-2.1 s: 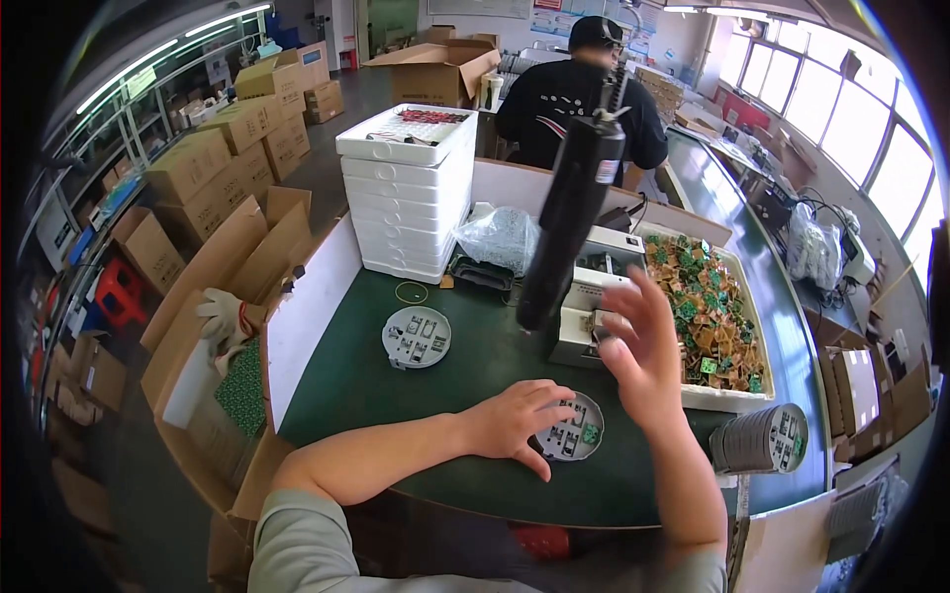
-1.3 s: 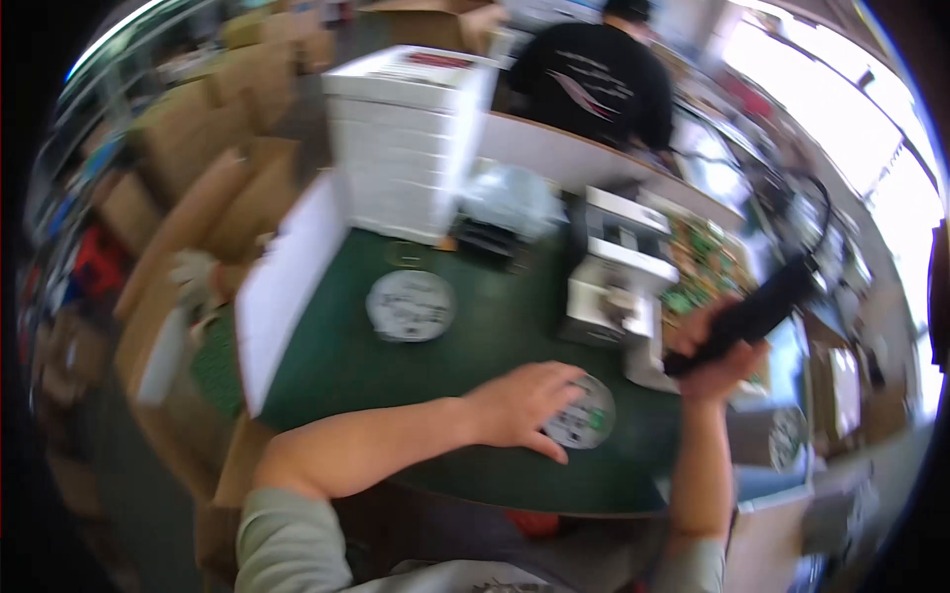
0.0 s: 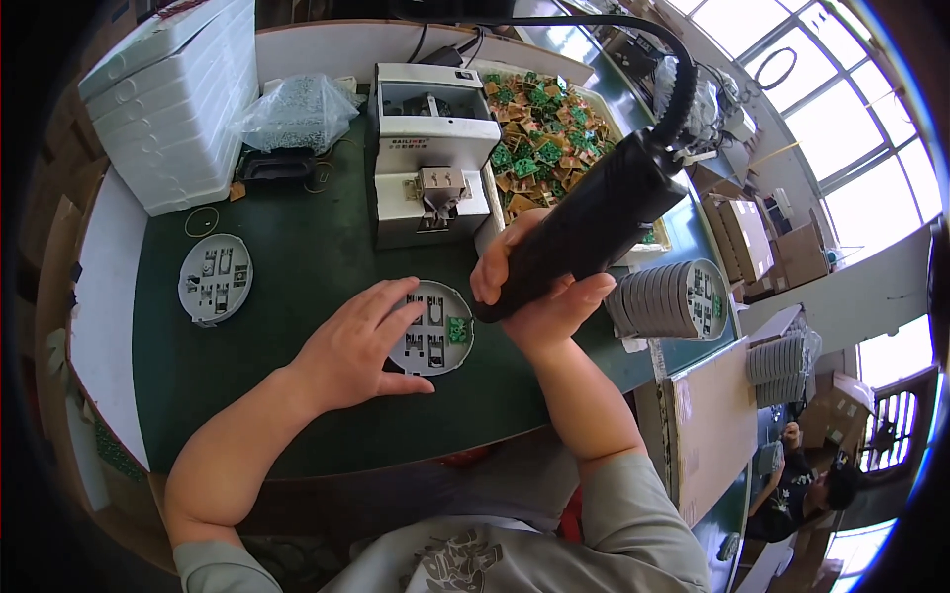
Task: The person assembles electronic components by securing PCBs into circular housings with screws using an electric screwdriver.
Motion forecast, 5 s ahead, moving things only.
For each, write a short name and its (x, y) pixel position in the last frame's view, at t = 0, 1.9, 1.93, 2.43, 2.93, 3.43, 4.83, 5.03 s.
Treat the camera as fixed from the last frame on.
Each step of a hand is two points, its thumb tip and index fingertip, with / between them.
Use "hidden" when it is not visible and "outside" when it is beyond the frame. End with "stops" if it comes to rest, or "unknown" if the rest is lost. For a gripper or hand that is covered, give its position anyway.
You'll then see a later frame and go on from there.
black electric screwdriver: (586, 225) (401, 103) (405, 104) (270, 19) stops
round gray housing: (430, 328) (402, 346) (403, 347) (461, 366) (713, 299) stops
round gray housing: (215, 277) (215, 277) (215, 277) (215, 277) (215, 277) (215, 277) (434, 314) (429, 313)
left hand: (425, 382)/(419, 307) (352, 289)/(412, 327) (354, 290)/(414, 327) (427, 426)/(430, 334) (430, 406)/(425, 320) (389, 378)/(390, 333) (425, 374)/(420, 312) (420, 372)/(416, 315)
right hand: (617, 285)/(499, 233) (467, 260)/(463, 203) (467, 260)/(463, 204) (500, 334)/(488, 318) (730, 279)/(719, 273) (766, 321)/(772, 304) (479, 317)/(468, 284) (479, 325)/(465, 291)

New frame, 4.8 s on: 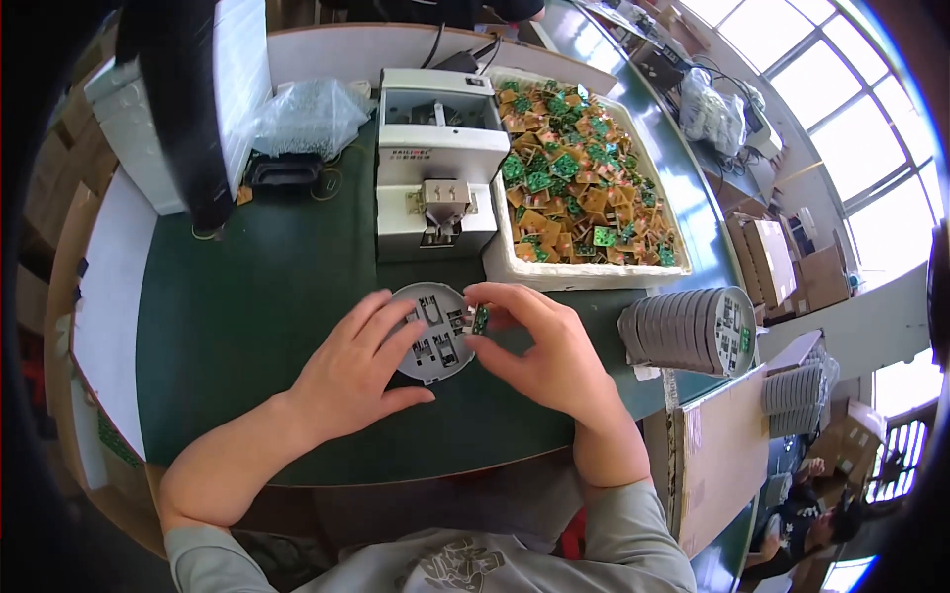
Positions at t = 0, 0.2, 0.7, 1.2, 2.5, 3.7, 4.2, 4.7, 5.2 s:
black electric screwdriver: (181, 104) (181, 104) (181, 104) (181, 104) (181, 104) (402, 44) (536, 108) (593, 244) (558, 249)
round gray housing: (432, 331) (425, 329) (428, 331) (432, 331) (413, 345) (417, 337) stops
small green circuit board: (479, 319) (470, 328) (468, 330) hidden hidden (451, 341) stops
left hand: (422, 390)/(419, 327) (417, 387)/(415, 330) (422, 396)/(418, 335) (420, 386)/(415, 336) (348, 305)/(356, 345) (413, 406)/(411, 303) (418, 406)/(412, 301) (418, 398)/(414, 305) (411, 391)/(413, 309)
right hand: (478, 337)/(468, 302) (478, 345)/(465, 309) (475, 342)/(460, 315) (483, 353)/(466, 328) (440, 317)/(423, 330) (342, 140)/(382, 64) (527, 145)/(478, 100) (594, 278)/(495, 223) (553, 322)/(474, 258)

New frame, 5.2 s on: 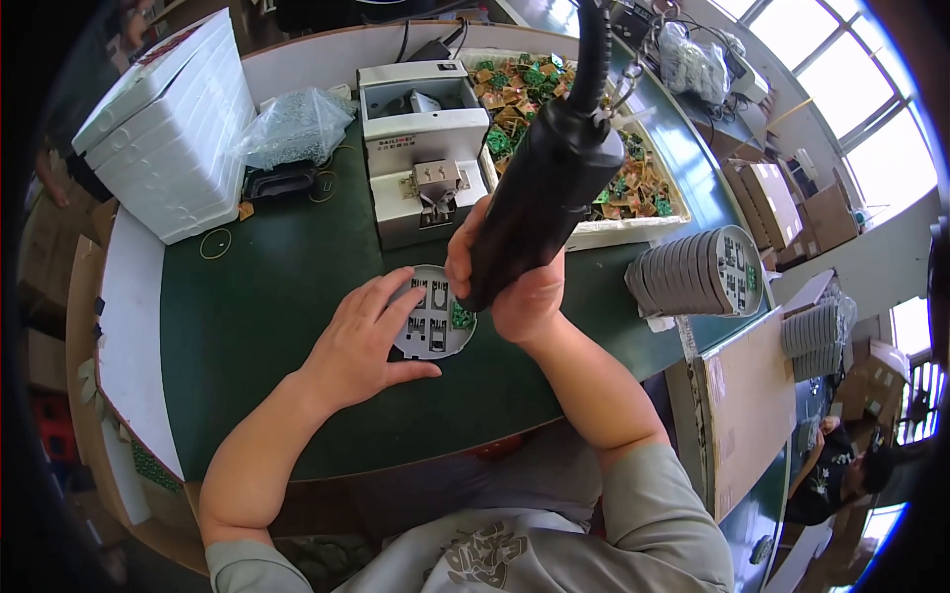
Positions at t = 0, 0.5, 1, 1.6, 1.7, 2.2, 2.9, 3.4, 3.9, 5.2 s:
black electric screwdriver: (537, 205) (539, 229) (467, 99) (174, 94) stops
round gray housing: (430, 311) (431, 312) (433, 316) (427, 325) (423, 324) (424, 325) (418, 324) (461, 300) (737, 262) (702, 262)
small green circuit board: (462, 316) (462, 316) (467, 324) hidden hidden hidden hidden (502, 309) (753, 276) hidden
left hand: (431, 372)/(423, 292) (431, 365)/(422, 291) (428, 370)/(424, 297) (362, 286)/(427, 319) (358, 283)/(425, 318) (361, 286)/(424, 319) (356, 290)/(419, 316) (426, 388)/(408, 305) (430, 370)/(419, 303) (599, 225)/(590, 235)
right hand: (547, 276)/(470, 232) (536, 285)/(461, 243) (460, 183)/(431, 152) (471, 287)/(451, 285) (468, 287)/(447, 287) (464, 287)/(448, 286) (457, 290)/(444, 289) (487, 270)/(469, 267) (767, 245)/(756, 244) (670, 296)/(712, 251)

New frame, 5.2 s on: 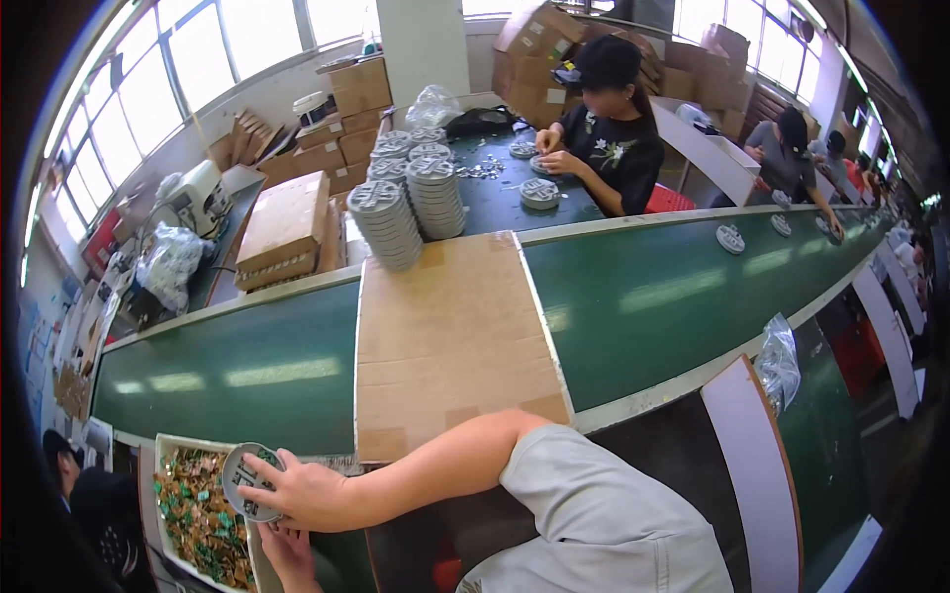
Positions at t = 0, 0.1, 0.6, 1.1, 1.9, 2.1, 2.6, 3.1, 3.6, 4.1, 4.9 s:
round gray housing: (257, 482) (261, 472) (301, 425) hidden hidden hidden hidden hidden hidden hidden hidden
tall stack of gray housings: (260, 488) (264, 478) (301, 442) (357, 289) (441, 211) (445, 213) (443, 211) (448, 207) (435, 218) hidden hidden
left hand: (258, 510)/(273, 500) (257, 506)/(270, 496) (258, 481)/(258, 470) (326, 351)/(311, 273) (437, 205)/(441, 170) (442, 206)/(443, 174) (445, 206)/(443, 174) (464, 319)/(450, 275) outside outside outside
right hand: (287, 510)/(244, 481) (293, 505)/(250, 474) (327, 466)/(298, 417) (410, 295)/(373, 313) (466, 217)/(448, 228) (466, 219)/(454, 231) (454, 261)/(469, 229) (461, 260)/(472, 230) (420, 271)/(419, 243) outside outside

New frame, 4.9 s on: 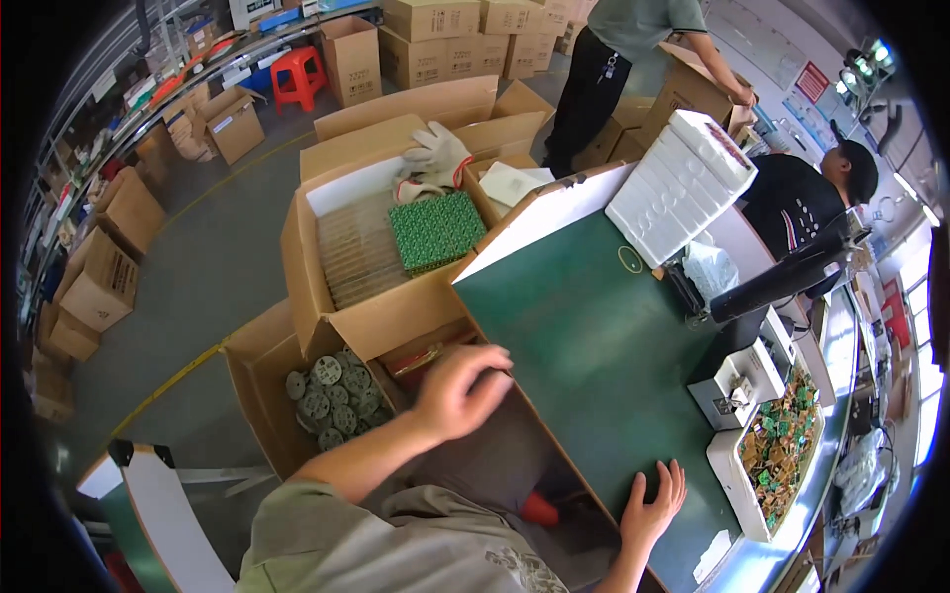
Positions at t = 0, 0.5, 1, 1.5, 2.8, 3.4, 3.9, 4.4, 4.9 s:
left hand: (501, 380)/(503, 361) (346, 437)/(340, 431) (348, 462)/(343, 460) (375, 414)/(370, 412) (370, 449)/(370, 462) (364, 438)/(364, 449) (346, 431)/(345, 440) (344, 426)/(343, 434) (332, 410)/(343, 411)
right hand: (641, 483)/(660, 468) (658, 485)/(671, 469) (677, 571)/(658, 560) (742, 569)/(731, 562) (767, 539)/(754, 537) (758, 529)/(746, 528) (737, 525)/(724, 525) (730, 545)/(718, 543) (692, 583)/(681, 581)

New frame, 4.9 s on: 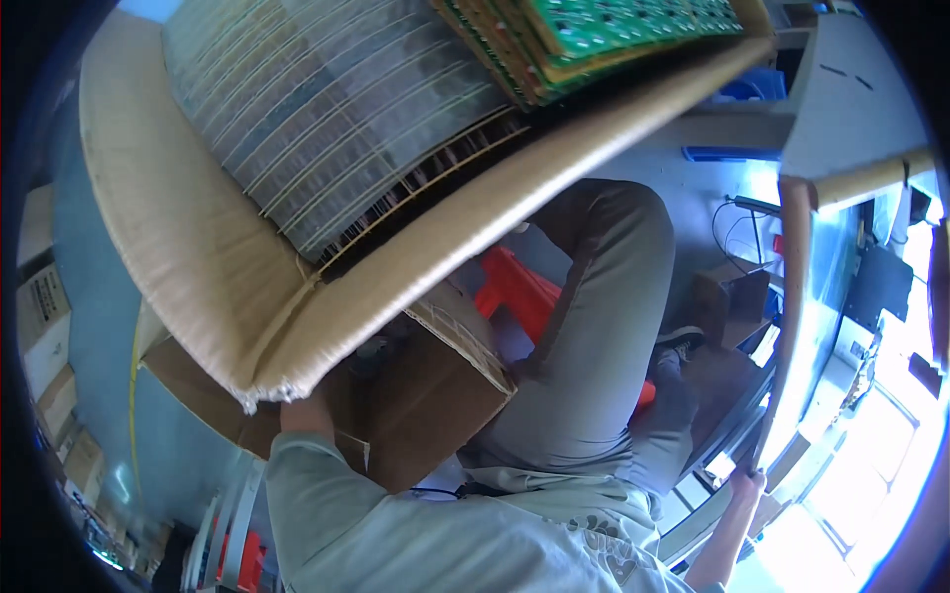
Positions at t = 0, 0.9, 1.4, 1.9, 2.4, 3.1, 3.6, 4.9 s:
short stack of gray housings: hidden (888, 397) (858, 92) (833, 83) (887, 154) stops
round gray housing: hidden hidden (827, 7) (795, 14) (857, 59) (787, 381) (793, 387) (789, 392)
left hand: (318, 301)/(332, 291) (848, 448)/(886, 273) unknown
right hand: (758, 466)/(748, 457) (744, 455)/(743, 437) (705, 482)/(704, 473) (744, 481)/(748, 476) (768, 443)/(771, 441) (800, 372)/(796, 356) (836, 399)/(841, 393) (789, 416)/(803, 398)

